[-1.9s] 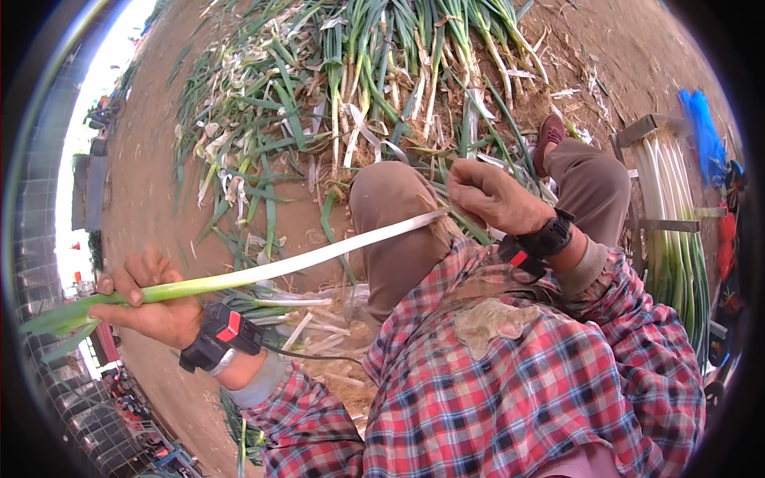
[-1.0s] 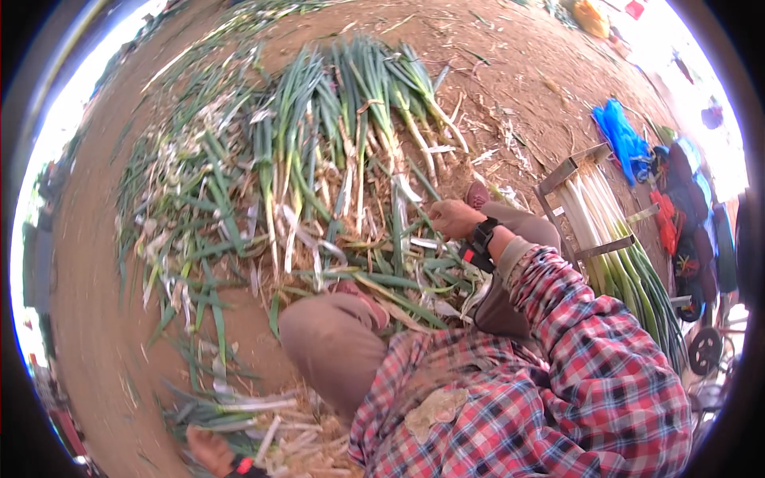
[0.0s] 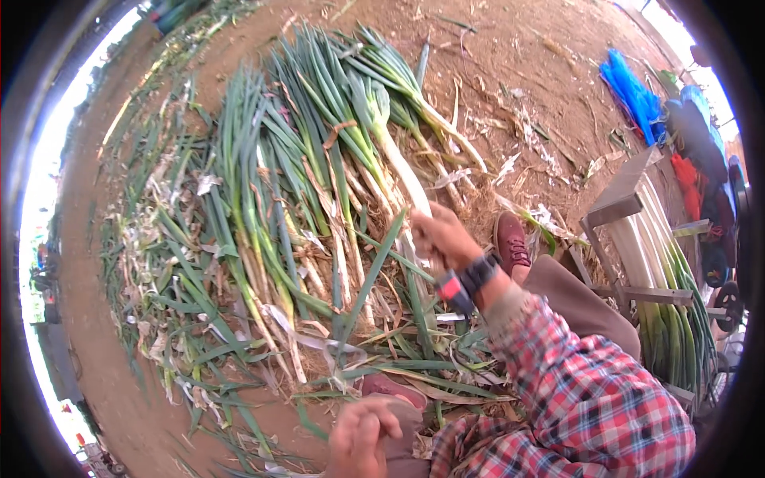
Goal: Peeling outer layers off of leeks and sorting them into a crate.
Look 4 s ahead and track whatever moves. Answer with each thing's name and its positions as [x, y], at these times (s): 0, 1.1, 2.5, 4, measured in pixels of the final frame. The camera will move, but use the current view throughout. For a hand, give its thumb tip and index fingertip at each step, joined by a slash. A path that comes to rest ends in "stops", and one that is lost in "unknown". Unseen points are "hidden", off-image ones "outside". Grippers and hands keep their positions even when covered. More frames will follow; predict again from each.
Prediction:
thick leek with curved white stalk: [387, 143] outside outside outside
right hand: [411, 219]/[412, 222] outside outside outside

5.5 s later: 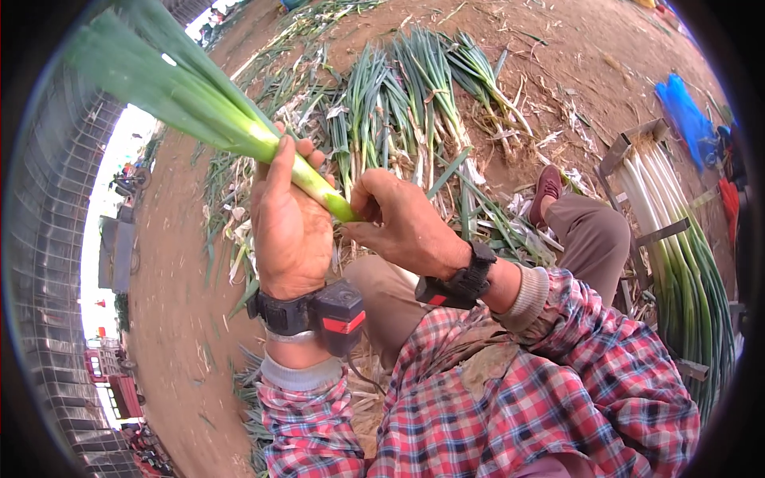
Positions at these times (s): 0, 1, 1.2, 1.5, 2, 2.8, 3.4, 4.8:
thick leek with curved white stalk: [299, 173] [260, 206] [236, 233] [217, 253] [237, 223] [280, 209] [262, 243] [240, 227]
left hand: [273, 145]/[286, 127] [206, 174]/[219, 157] [168, 206]/[182, 192] [145, 238]/[163, 218] [183, 201]/[200, 189] [250, 192]/[252, 166] [209, 201]/[219, 182] [157, 213]/[169, 200]
right hand: [356, 229]/[367, 212] [474, 278]/[475, 262] [509, 284]/[513, 279] [532, 273]/[534, 268] [354, 285]/[347, 265] [364, 275]/[374, 261] [456, 287]/[458, 284] [448, 287]/[446, 272]

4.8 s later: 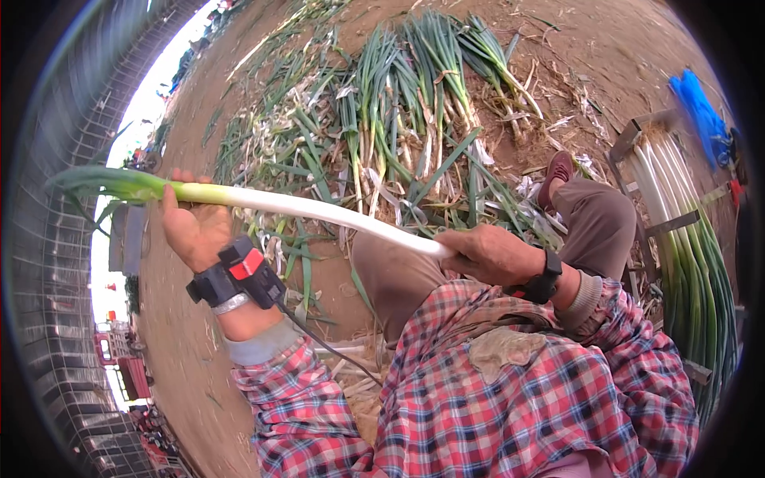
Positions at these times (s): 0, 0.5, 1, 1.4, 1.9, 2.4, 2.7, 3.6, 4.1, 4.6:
thick leek with curved white stalk: [245, 198] [640, 48] [727, 208] [695, 249] [691, 251] hidden hidden hidden hidden hidden
leek with fanned green leaves: [455, 85] [455, 85] [455, 85] [455, 85] [455, 85] [455, 85] [455, 85] [438, 91] [392, 131] [478, 137]
dry brown leek leaf: hidden hidden hidden hidden hidden [456, 64] [456, 64] [396, 45] [315, 129] [415, 61]
left hand: [166, 188]/[178, 175] [604, 71]/[598, 50] [657, 141]/[662, 116] [555, 162]/[555, 141] [559, 186]/[559, 167] [465, 130]/[467, 128] [417, 152]/[421, 152] [410, 131]/[422, 133] [391, 130]/[386, 126] [402, 132]/[390, 122]
right hand: [452, 264]/[451, 249] [670, 99]/[672, 69] [731, 238]/[734, 216] [698, 283]/[703, 265] [694, 279]/[702, 270] [631, 94]/[622, 90] [502, 134]/[501, 138] [483, 182]/[483, 162] [485, 237]/[483, 208] [496, 217]/[490, 194]

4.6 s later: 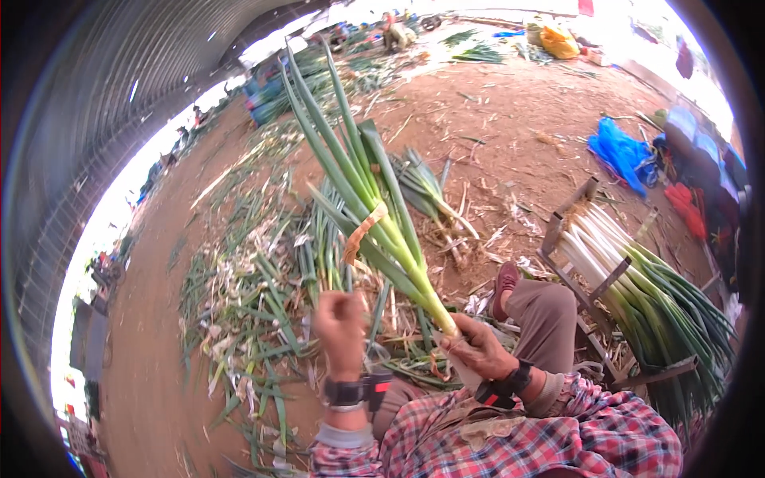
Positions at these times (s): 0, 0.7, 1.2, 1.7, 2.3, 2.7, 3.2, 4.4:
leek with fanned green leaves: [418, 281] [359, 322] [383, 304] [395, 289] [387, 283] [231, 297] [263, 327] [287, 346]
dry brown leek leaf: [362, 229] [198, 270] [218, 355] hidden hidden hidden hidden hidden
left hand: [358, 292]/[347, 283] [176, 284]/[192, 298] [323, 341]/[319, 327] [410, 300]/[399, 302] [376, 282]/[388, 277] [196, 269]/[216, 267] [234, 309]/[244, 293] [230, 326]/[257, 311]
right hand: [442, 344]/[434, 327] [418, 359]/[410, 343] [429, 349]/[417, 332] [434, 344]/[430, 319] [434, 356]/[422, 336] [492, 364]/[486, 358] [368, 344]/[367, 332] [429, 308]/[431, 305]

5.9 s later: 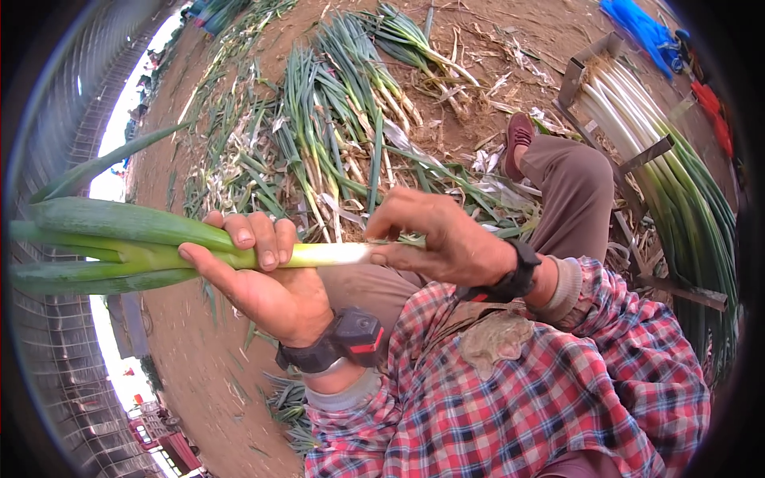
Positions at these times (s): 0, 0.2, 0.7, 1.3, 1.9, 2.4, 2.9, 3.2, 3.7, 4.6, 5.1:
leek with fanned green leaves: [251, 255] [256, 258] [249, 255] [244, 270] [251, 271] [259, 275] [245, 287] [236, 290] [242, 289] [281, 239] [305, 223]
green outer leek leaf: hidden hidden hidden hidden hidden hidden hidden hidden hidden [184, 158] [235, 136]
left hand: [182, 251]/[216, 216] [180, 255]/[216, 215] [176, 241]/[203, 207] [189, 262]/[193, 232] [187, 269]/[196, 231] [182, 282]/[198, 245] [172, 289]/[186, 260] [165, 300]/[173, 264] [165, 307]/[173, 269] [230, 235]/[247, 194] [286, 206]/[289, 180]
right hand: [381, 247]/[384, 234] [379, 261]/[385, 249] [442, 180]/[439, 192] [400, 250]/[402, 240] [397, 252]/[401, 242] [411, 223]/[415, 216] [461, 170]/[457, 180] [409, 248]/[398, 223] [399, 251]/[399, 240] [313, 270]/[302, 236] [325, 259]/[301, 217]

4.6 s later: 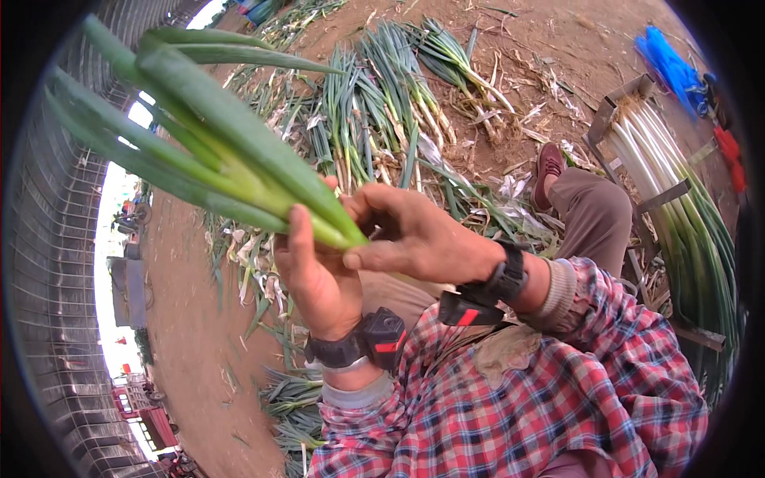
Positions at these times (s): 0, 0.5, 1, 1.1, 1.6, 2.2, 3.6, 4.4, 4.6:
leek with fanned green leaves: [329, 227] [353, 215] [361, 207] [364, 206] [325, 210] [330, 220] [257, 260] [197, 314] [211, 315]
green outer leek leaf: [245, 131] [299, 121] [311, 107] [324, 111] [483, 169] hidden hidden hidden hidden
left hand: [280, 214]/[300, 179] [340, 196]/[343, 173] [343, 182]/[351, 159] [345, 181]/[351, 160] [283, 199]/[302, 172] [297, 206]/[302, 187] [181, 249]/[189, 226] [108, 321]/[120, 302] [113, 325]/[115, 302]
right hand: [354, 261]/[347, 228] [369, 251]/[348, 210] [379, 234]/[362, 203] [378, 240]/[355, 209] [495, 254]/[497, 239] [378, 260]/[382, 243] [490, 285]/[493, 280] [401, 285]/[390, 258] [401, 277]/[399, 262]

